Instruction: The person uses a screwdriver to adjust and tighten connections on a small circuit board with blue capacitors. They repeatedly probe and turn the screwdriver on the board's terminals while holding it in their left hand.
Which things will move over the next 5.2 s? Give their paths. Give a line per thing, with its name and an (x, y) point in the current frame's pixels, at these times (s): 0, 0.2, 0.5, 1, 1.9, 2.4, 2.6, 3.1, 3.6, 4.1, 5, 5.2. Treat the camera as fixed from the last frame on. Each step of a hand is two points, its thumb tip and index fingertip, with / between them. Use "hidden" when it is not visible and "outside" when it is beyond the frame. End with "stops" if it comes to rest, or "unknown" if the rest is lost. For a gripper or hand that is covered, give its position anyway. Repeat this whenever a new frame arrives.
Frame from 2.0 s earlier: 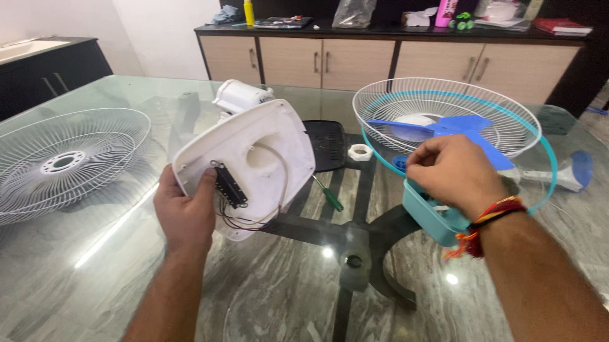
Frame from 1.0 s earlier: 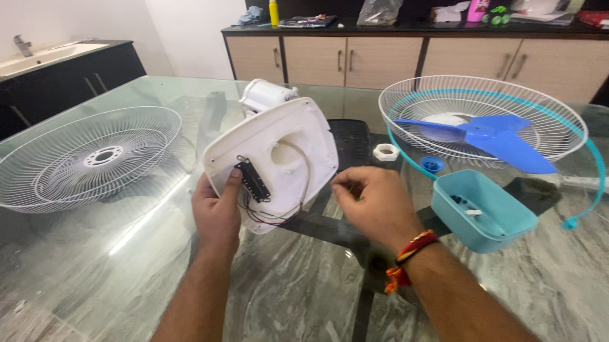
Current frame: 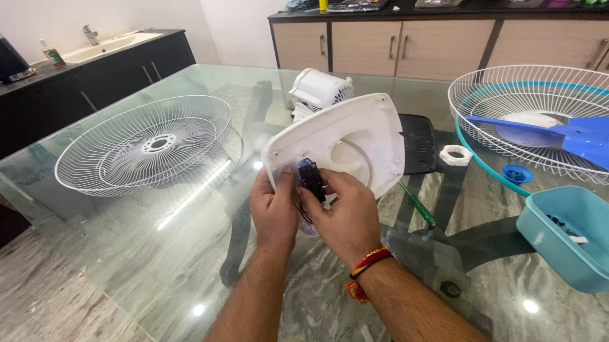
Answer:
white fan base with motor: (335, 154) (335, 154) (328, 156) (319, 161) (314, 155) stops
wired switch board with blue buttons: (311, 180) (315, 182) (338, 170) (389, 184) (411, 198) (403, 183) (398, 181) (399, 187) stops
left hand: (286, 168)/(291, 158) (286, 169)/(289, 158) (281, 170)/(274, 161) (264, 170)/(231, 143) (414, 213)/(412, 188) (411, 195)/(408, 166) (408, 192)/(405, 165) (409, 198)/(407, 178) (409, 199)/(405, 181) (409, 201)/(406, 181) stops
right hand: (303, 192)/(315, 175) (306, 194)/(318, 165) (331, 184)/(336, 171) (398, 198)/(401, 174) (423, 219)/(437, 175) (417, 206)/(411, 199) (422, 207)/(416, 197) (427, 204)/(419, 197) (426, 206)/(422, 195) (424, 208)/(420, 199) stops

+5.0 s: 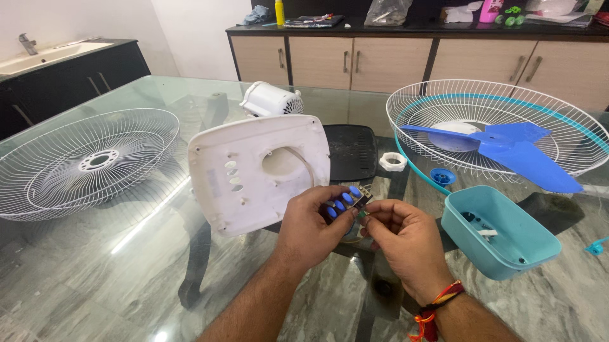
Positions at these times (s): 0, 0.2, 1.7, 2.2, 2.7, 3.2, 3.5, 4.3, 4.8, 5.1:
wired switch board with blue buttons: (345, 202) (346, 202) (339, 221) (337, 217) (348, 219) (342, 220) (342, 221) (341, 222) (341, 219) (334, 212)
left hand: (353, 214)/(349, 195) (353, 215)/(349, 195) (352, 223)/(353, 222) (347, 220)/(347, 220) (344, 221)/(347, 210) (352, 228)/(360, 215) (353, 228)/(361, 215) (352, 230)/(351, 221) (351, 226)/(349, 209) (342, 218)/(339, 203)
right hand: (366, 221)/(364, 210) (367, 221)/(364, 209) (362, 231)/(362, 216) (359, 237)/(356, 226) (359, 232)/(358, 223) (360, 230)/(361, 224) (360, 231)/(360, 224) (362, 230)/(362, 226) (362, 231)/(361, 227) (368, 224)/(366, 219)

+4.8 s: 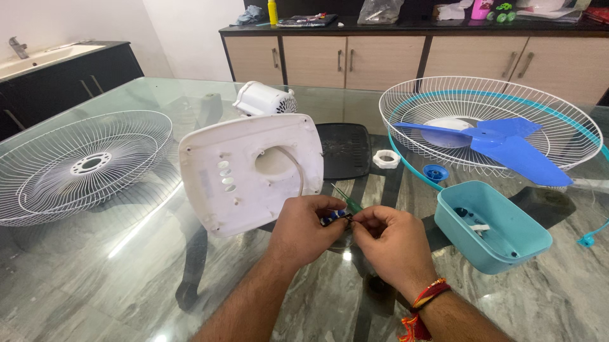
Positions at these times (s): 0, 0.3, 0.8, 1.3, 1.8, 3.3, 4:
wired switch board with blue buttons: (334, 217) (327, 210) hidden hidden hidden (323, 218) (321, 216)
left hand: (343, 223)/(341, 207) (334, 215)/(332, 201) (362, 228)/(363, 212) (341, 213)/(351, 211) (356, 218)/(354, 216) (350, 218)/(350, 216) (347, 214)/(349, 213)
right hand: (354, 228)/(354, 224) (360, 221)/(358, 216) (377, 208)/(372, 204) (373, 217)/(366, 196) (366, 218)/(368, 204) (362, 219)/(357, 220) (373, 208)/(361, 215)

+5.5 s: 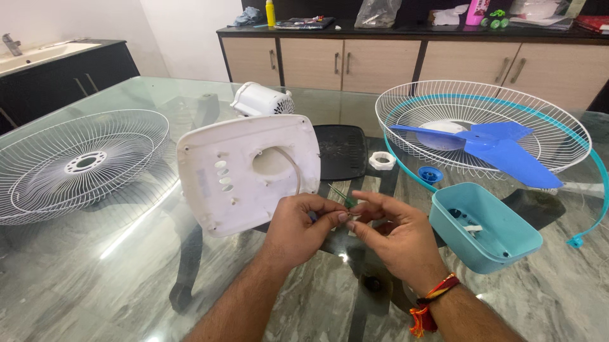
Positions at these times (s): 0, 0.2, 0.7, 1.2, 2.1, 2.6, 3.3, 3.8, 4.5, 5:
wired switch board with blue buttons: hidden hidden hidden hidden (329, 216) (335, 222) (343, 198) (342, 194) (350, 196) (351, 195)
left hand: (343, 217)/(343, 215) (345, 220)/(346, 217) (341, 216)/(344, 214) (349, 222)/(347, 219) (319, 214)/(316, 202) (316, 222)/(319, 201) (333, 209)/(338, 190) (337, 208)/(334, 188) (341, 214)/(340, 194) (340, 208)/(339, 192)
right hand: (354, 227)/(353, 197) (353, 223)/(347, 211) (352, 225)/(347, 210) (360, 222)/(356, 218) (365, 218)/(359, 209) (356, 236)/(355, 203) (367, 207)/(367, 195) (356, 214)/(354, 205) (364, 213)/(360, 209) (365, 214)/(362, 211)

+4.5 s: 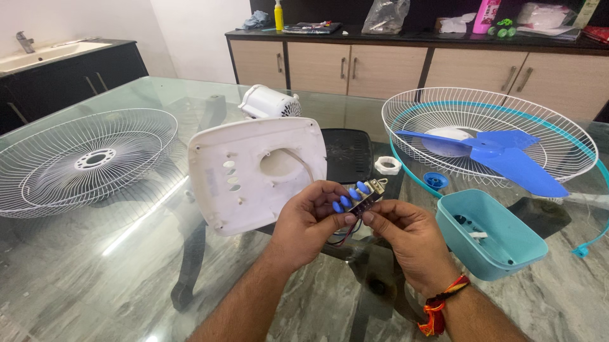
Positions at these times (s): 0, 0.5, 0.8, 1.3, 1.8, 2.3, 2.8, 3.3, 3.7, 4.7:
wired switch board with blue buttons: (358, 199) (358, 199) (352, 200) (355, 201) (351, 196) (334, 187) (342, 213) hidden hidden (330, 222)
left hand: (348, 218)/(348, 197) (347, 212)/(347, 195) (342, 212)/(342, 194) (346, 212)/(345, 194) (344, 208)/(341, 194) (332, 200)/(325, 187) (338, 203)/(328, 190) (354, 215)/(361, 206) (355, 218)/(358, 212) (354, 219)/(355, 215)

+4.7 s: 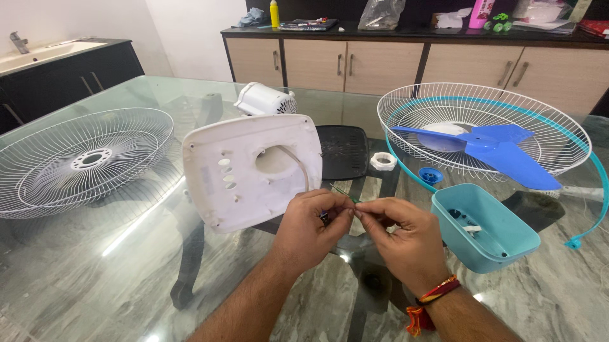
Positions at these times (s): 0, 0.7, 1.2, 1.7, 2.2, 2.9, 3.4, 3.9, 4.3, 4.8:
wired switch board with blue buttons: (325, 218) (323, 214) (329, 219) (325, 216) (332, 221) (328, 220) (328, 219) (340, 216) stops
left hand: (349, 214)/(350, 210) (344, 211)/(346, 205) (348, 217)/(350, 214) (348, 215)/(348, 211) (353, 219)/(353, 215) (350, 216)/(352, 212) (349, 215)/(348, 209) (328, 196)/(329, 189) (328, 213)/(325, 204) (326, 217)/(329, 209)
right hand: (362, 217)/(359, 205) (356, 215)/(355, 199) (369, 213)/(362, 222) (362, 220)/(358, 212) (383, 210)/(370, 220) (366, 218)/(364, 212) (365, 219)/(363, 208) (376, 214)/(372, 211) (378, 230)/(373, 227) (365, 219)/(359, 206)

